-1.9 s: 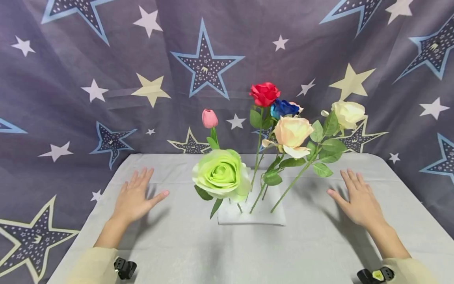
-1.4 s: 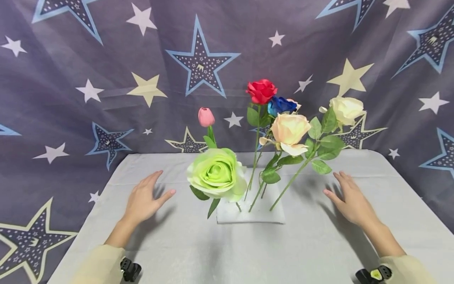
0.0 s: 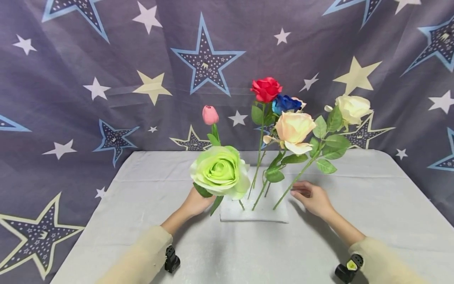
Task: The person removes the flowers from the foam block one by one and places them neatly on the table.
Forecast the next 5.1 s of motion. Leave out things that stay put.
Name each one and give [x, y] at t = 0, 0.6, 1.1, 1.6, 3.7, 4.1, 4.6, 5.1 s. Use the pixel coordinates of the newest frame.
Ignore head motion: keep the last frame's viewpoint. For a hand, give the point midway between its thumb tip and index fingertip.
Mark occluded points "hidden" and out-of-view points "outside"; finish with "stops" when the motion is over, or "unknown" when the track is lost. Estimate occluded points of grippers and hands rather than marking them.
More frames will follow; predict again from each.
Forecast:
white foam block: [254, 199] [254, 199] [254, 199] [254, 200] [305, 195] [315, 191] stops
pink tulip: [214, 137] [214, 137] [214, 137] [216, 138] [280, 146] [296, 140] [299, 145] [293, 146]
light green rose: [222, 177] [222, 177] [222, 177] [226, 180] [337, 177] [366, 153] [375, 176] [363, 170]
peach rose: [288, 147] [288, 147] [288, 147] [289, 148] [372, 144] [388, 128] [397, 142] [390, 139]
left hand: [215, 185] [220, 186] [219, 185] [219, 186] [267, 189] [276, 184] [279, 187] [279, 189]
right hand: [288, 189] [283, 187] [280, 190] [278, 194] unknown

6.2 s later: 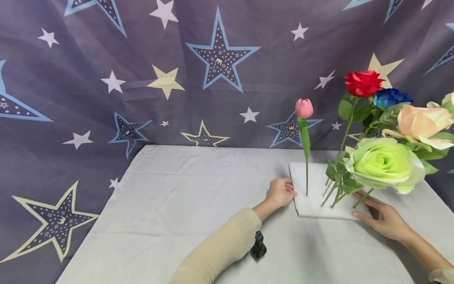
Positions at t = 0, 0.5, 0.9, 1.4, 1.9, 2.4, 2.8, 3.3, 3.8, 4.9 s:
pink tulip: [306, 144] [306, 144] [306, 144] [306, 144] [308, 144] [308, 144] [308, 144] [308, 144] [310, 140] [271, 154]
left hand: [289, 188] [291, 185] [294, 173] [303, 160] [306, 171] [307, 172] [306, 170] [305, 170] [305, 164] [270, 168]

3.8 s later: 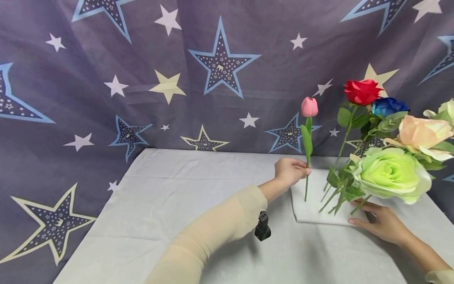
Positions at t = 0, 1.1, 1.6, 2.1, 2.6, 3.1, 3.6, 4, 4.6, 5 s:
pink tulip: [309, 146] [271, 158] [259, 169] [237, 173] [216, 175] [194, 173] [181, 175] [180, 179] [178, 180] [175, 179]
left hand: [304, 169] [269, 173] [256, 183] [233, 187] [212, 187] [191, 184] [178, 184] [175, 187] [171, 184] [168, 183]

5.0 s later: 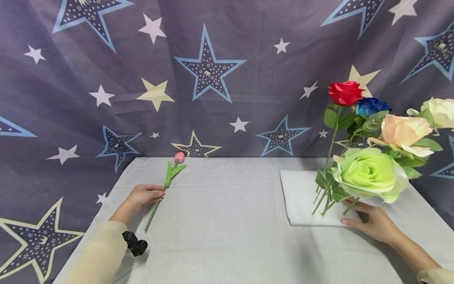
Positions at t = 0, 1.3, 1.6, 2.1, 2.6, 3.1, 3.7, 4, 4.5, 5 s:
left hand: [160, 191] [159, 184] [167, 182] [201, 182] [238, 187] [258, 188] [270, 193] [275, 194] [289, 197] [301, 199]

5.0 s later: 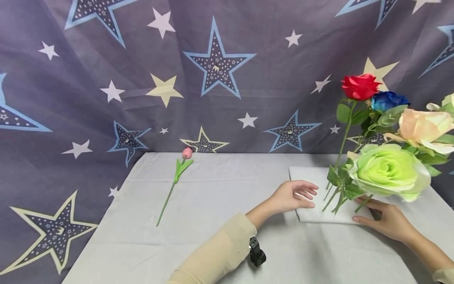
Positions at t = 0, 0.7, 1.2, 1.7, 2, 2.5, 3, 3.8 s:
light green rose: [381, 177] [388, 181] [331, 152] [314, 147] [322, 147] [310, 134] [286, 138] [237, 154]
left hand: [311, 197] [326, 204] [320, 195] [317, 189] [317, 189] [310, 181] [284, 181] [234, 187]

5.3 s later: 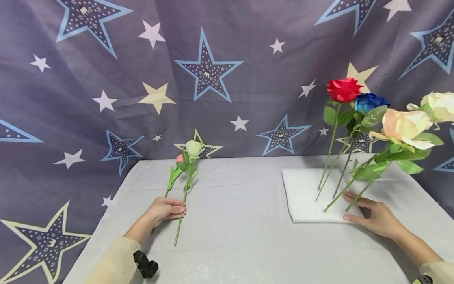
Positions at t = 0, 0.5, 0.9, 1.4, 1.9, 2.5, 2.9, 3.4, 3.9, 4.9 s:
peach rose: [391, 148] [391, 148] [391, 148] [391, 148] [391, 148] [391, 148] [391, 148] [389, 148] [385, 151] [329, 139]
left hand: [181, 206] [173, 212] [175, 207] [198, 188] [238, 178] [288, 175] [320, 178] [345, 188] [341, 186] [303, 176]

